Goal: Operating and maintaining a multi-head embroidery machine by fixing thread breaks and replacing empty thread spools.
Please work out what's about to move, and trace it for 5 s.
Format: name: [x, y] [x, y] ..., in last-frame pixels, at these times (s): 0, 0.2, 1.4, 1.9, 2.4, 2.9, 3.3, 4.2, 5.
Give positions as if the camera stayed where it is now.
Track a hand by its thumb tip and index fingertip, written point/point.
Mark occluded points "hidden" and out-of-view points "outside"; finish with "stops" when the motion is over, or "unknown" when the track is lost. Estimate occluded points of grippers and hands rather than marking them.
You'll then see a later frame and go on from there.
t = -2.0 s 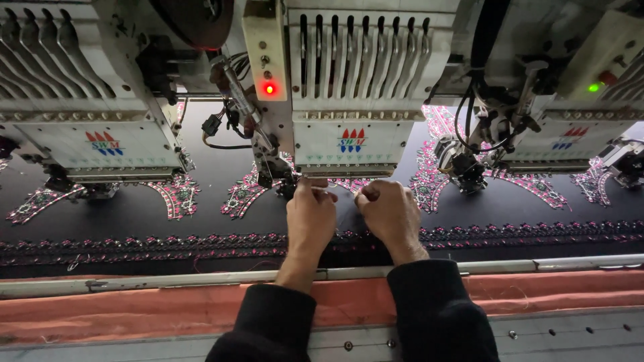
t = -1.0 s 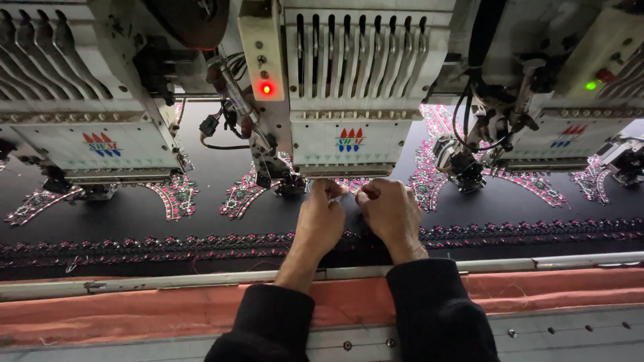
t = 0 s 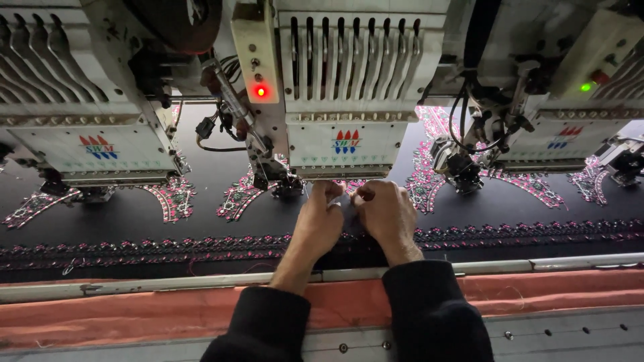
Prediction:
thin white thread: [338, 199] [338, 199] [344, 195] [307, 199] [305, 198] [306, 199] hidden hidden hidden
left hand: [334, 207]/[339, 192] [338, 203]/[340, 191] [331, 194]/[331, 192] [363, 248]/[353, 240] [361, 231]/[369, 232] [355, 217]/[370, 217] [369, 204]/[379, 198] outside unknown
right hand: [356, 198]/[356, 191] [356, 199]/[357, 190] [356, 202]/[351, 189] [357, 200]/[354, 207] [365, 205]/[358, 223] [363, 173]/[358, 161] [353, 266]/[341, 217] outside unknown

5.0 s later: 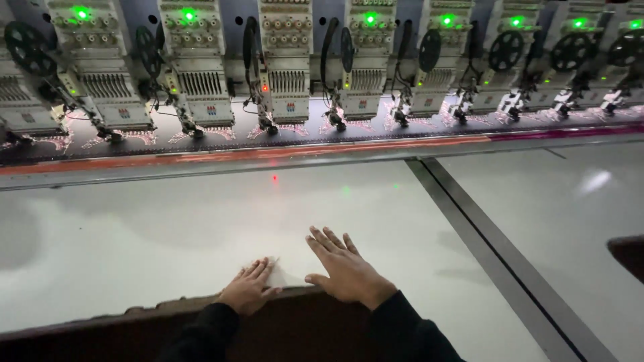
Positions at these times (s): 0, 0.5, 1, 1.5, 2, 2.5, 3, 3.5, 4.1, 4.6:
left hand: [281, 288]/[271, 260] outside/[265, 356] outside unknown
right hand: [307, 278]/[307, 235] outside/[355, 351] outside outside outside outside outside outside unknown

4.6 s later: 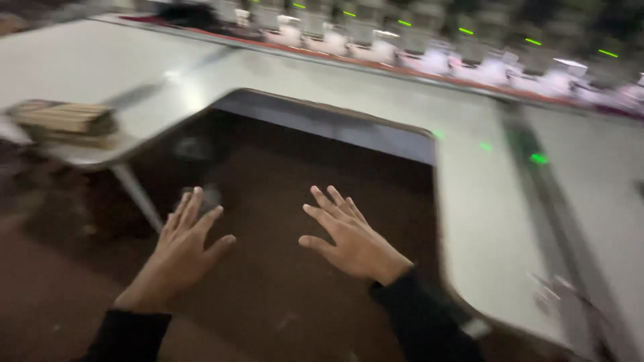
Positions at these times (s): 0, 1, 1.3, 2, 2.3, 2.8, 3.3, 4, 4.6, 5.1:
brown cardboard spool box: [62, 123] [62, 123] [50, 112] [57, 103] [50, 96] [65, 109] [54, 102] [54, 102] hidden hidden
cream thread spool: hidden hidden hidden [70, 129] [70, 129] [94, 143] [64, 110] [110, 84] [235, 117] [404, 221]
cream thread spool: hidden hidden hidden [78, 139] [78, 139] [78, 139] [79, 147] [68, 54] [219, 109] [384, 148]
left hand: [232, 242]/[219, 208] [49, 178]/[41, 167] [52, 156]/[55, 139] [64, 112]/[76, 101] [42, 110]/[53, 97] [76, 140]/[81, 134] [94, 140]/[93, 132] [73, 54]/[73, 61] [217, 112]/[238, 111] [400, 146]/[392, 156]
right hand: [301, 241]/[303, 207] [55, 179]/[56, 164] [43, 136]/[48, 127] [77, 120]/[93, 105] [67, 122]/[82, 115] [99, 142]/[106, 145] [60, 107]/[79, 111] [107, 76]/[131, 81] [234, 104]/[257, 111] [407, 205]/[416, 211]

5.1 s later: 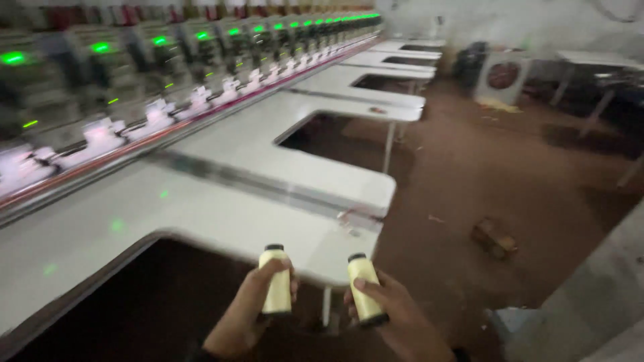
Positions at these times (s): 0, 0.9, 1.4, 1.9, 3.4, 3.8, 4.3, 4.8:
cream thread spool: [366, 290] hidden hidden outside [281, 115] [227, 97] [190, 95] [162, 85]
cream thread spool: [276, 282] hidden hidden hidden [232, 121] [177, 113] [140, 165] [104, 201]

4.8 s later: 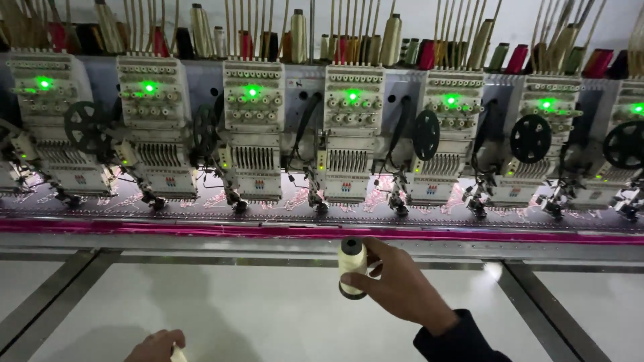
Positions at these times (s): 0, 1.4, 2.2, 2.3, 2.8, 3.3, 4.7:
cream thread spool: [352, 267] [373, 218] [363, 169] [366, 150] [371, 130] [348, 114] [369, 69]
cream thread spool: [177, 354] hidden [254, 308] [254, 308] hidden hidden hidden
left hand: outside/[182, 350] [294, 228]/[289, 233] [370, 155]/[352, 160] [373, 127]/[352, 146] [394, 111]/[356, 117] [321, 109]/[349, 117] [372, 61]/[373, 74]
right hand: [343, 276]/[347, 244] [373, 200]/[355, 223] [407, 218]/[397, 226] [403, 217]/[394, 225] [458, 176]/[443, 187] [468, 193]/[460, 204] [407, 103]/[406, 98]

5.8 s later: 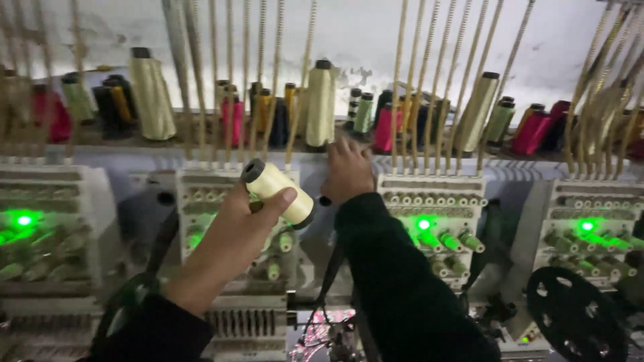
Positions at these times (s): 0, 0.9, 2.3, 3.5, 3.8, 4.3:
cream thread spool: [278, 193] [304, 136] [312, 83] [318, 86] [313, 95] [311, 98]
nearly empty thread spool: [354, 107] [354, 107] [354, 107] [352, 88] [364, 71] [351, 93]
left hand: [290, 181]/[278, 189] [317, 139]/[297, 131] [323, 88]/[308, 76] [330, 97]/[307, 85] [327, 100]/[309, 98] [327, 102]/[307, 100]
right hand: [330, 181]/[329, 148] [326, 174]/[324, 148] [338, 84]/[333, 101] [329, 71]/[342, 80] [345, 65]/[352, 61] [341, 113]/[361, 66]

